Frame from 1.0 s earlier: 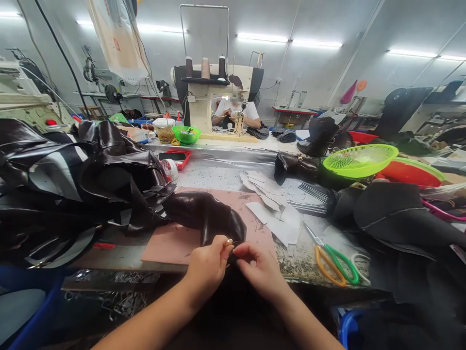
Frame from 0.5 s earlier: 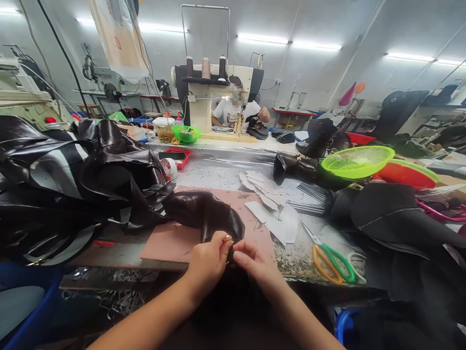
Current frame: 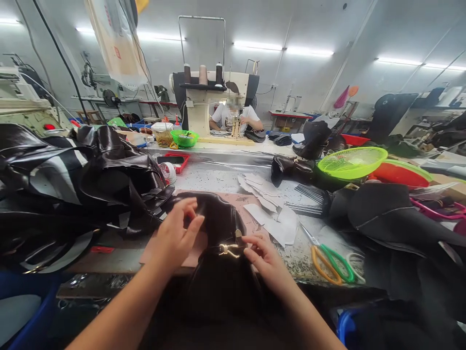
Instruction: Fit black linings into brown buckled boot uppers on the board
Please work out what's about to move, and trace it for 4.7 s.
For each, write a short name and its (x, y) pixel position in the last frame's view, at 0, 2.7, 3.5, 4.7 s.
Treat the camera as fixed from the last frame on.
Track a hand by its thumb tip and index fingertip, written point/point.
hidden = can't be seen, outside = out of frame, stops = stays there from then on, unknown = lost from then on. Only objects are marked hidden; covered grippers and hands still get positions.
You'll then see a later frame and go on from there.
brown buckled boot upper: (221, 243) (192, 211) stops
black fabric lining: hidden outside (386, 268) (349, 227)
left hand: (204, 215)/(199, 200) (261, 241)/(264, 221) (349, 280)/(334, 217) (310, 194)/(298, 167)
right hand: (244, 249)/(239, 242) (426, 189)/(404, 169) (337, 216)/(336, 211) (326, 182)/(324, 154)

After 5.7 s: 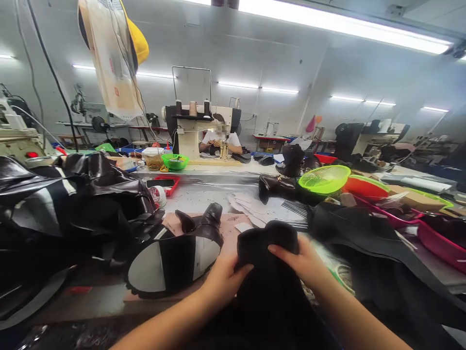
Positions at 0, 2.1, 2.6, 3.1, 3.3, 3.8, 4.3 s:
brown buckled boot upper: (178, 255) (178, 255) (178, 255) (178, 255) (178, 255) (178, 255) (189, 250)
black fabric lining: (268, 272) outside outside hidden hidden hidden hidden
black fabric lining: hidden hidden (316, 298) (266, 255) (271, 249) (271, 237) (296, 250)
right hand: (269, 247)/(269, 246) outside (340, 323)/(325, 308) (319, 252)/(298, 230) (337, 247)/(298, 239) (280, 202)/(288, 190) (293, 211)/(290, 207)

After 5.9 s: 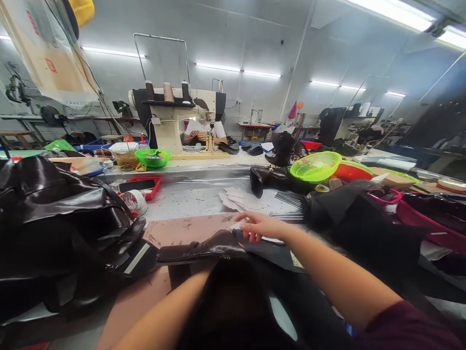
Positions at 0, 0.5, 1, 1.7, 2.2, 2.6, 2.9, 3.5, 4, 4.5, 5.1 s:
brown buckled boot upper: hidden (209, 289) (209, 279) (197, 345) (191, 345) outside outside (202, 334) (206, 323) (208, 324) outside
black fabric lining: (273, 258) hidden hidden (197, 279) (193, 266) (195, 271) (199, 269) (196, 245) (196, 238) (200, 237) (202, 260)
right hand: (237, 235)/(231, 226) (225, 256)/(216, 243) (261, 310)/(237, 303) outside outside outside/(235, 338) outside/(239, 330) (222, 275)/(230, 275) (222, 256)/(232, 261) (230, 269)/(241, 268) (222, 294)/(238, 289)

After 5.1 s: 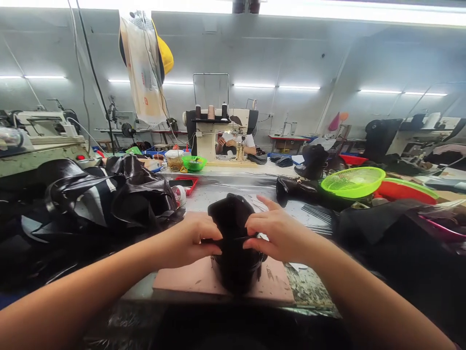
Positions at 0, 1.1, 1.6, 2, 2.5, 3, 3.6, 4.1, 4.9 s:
brown buckled boot upper: (237, 264) (263, 283) (252, 295) (253, 297) (264, 277) (267, 268) (273, 260) (260, 262) (275, 264)
black fabric lining: (233, 219) (253, 248) (245, 260) (251, 257) (262, 239) (262, 234) (258, 231) (256, 228) (245, 226)
left hand: (222, 249)/(222, 255) (237, 257)/(232, 267) (220, 274)/(247, 272) (228, 277)/(240, 283) (252, 244)/(253, 241) (251, 242)/(269, 236) (253, 241)/(274, 228) (252, 223)/(246, 233) (245, 238)/(248, 248)
right hand: (244, 241)/(254, 242) (258, 263)/(269, 263) (251, 264)/(258, 263) (266, 261)/(277, 268) (277, 249)/(290, 255) (278, 233)/(290, 246) (274, 234)/(283, 239) (267, 249)/(267, 246) (252, 241)/(252, 221)

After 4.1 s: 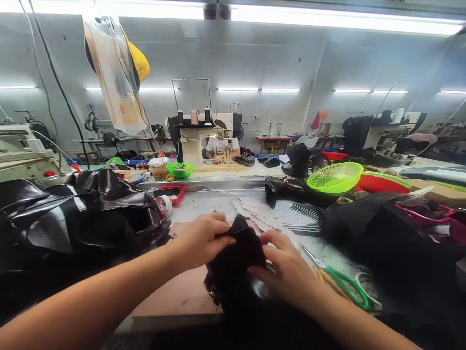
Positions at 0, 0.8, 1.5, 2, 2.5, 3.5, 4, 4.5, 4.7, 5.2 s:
brown buckled boot upper: (244, 282) (258, 283) (237, 301) (247, 299) (227, 280) (219, 286) (225, 291) (222, 293) (219, 299) (220, 302)
black fabric lining: (239, 243) (226, 242) (209, 250) (221, 278) hidden hidden hidden (262, 251) (264, 253) (267, 258)
left hand: (233, 238)/(227, 250) (227, 257)/(231, 267) (224, 284)/(224, 297) (200, 297)/(204, 302) (191, 290)/(199, 288) unknown
right hand: (252, 265)/(252, 261) (234, 259)/(234, 235) (225, 278)/(231, 279) (247, 238)/(249, 221) (272, 251)/(262, 248) (250, 297)/(239, 277) (252, 320)/(235, 302) (252, 306)/(245, 303) (254, 301)/(247, 304) (260, 294)/(259, 303)

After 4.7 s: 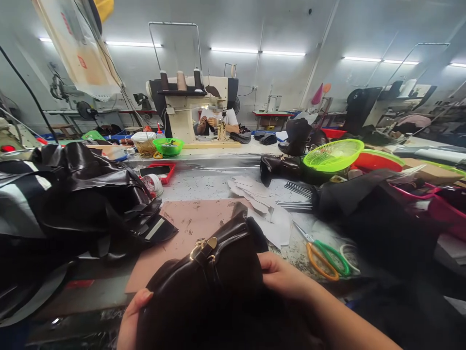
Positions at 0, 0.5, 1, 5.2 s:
brown buckled boot upper: (208, 282) (208, 285) (221, 221) (221, 218)
left hand: (162, 296)/(183, 282) (160, 304)/(183, 287) (173, 225)/(184, 219) (219, 250)/(217, 237)
right hand: (244, 284)/(237, 286) (251, 279)/(249, 287) (235, 263)/(235, 259) (248, 242)/(256, 227)

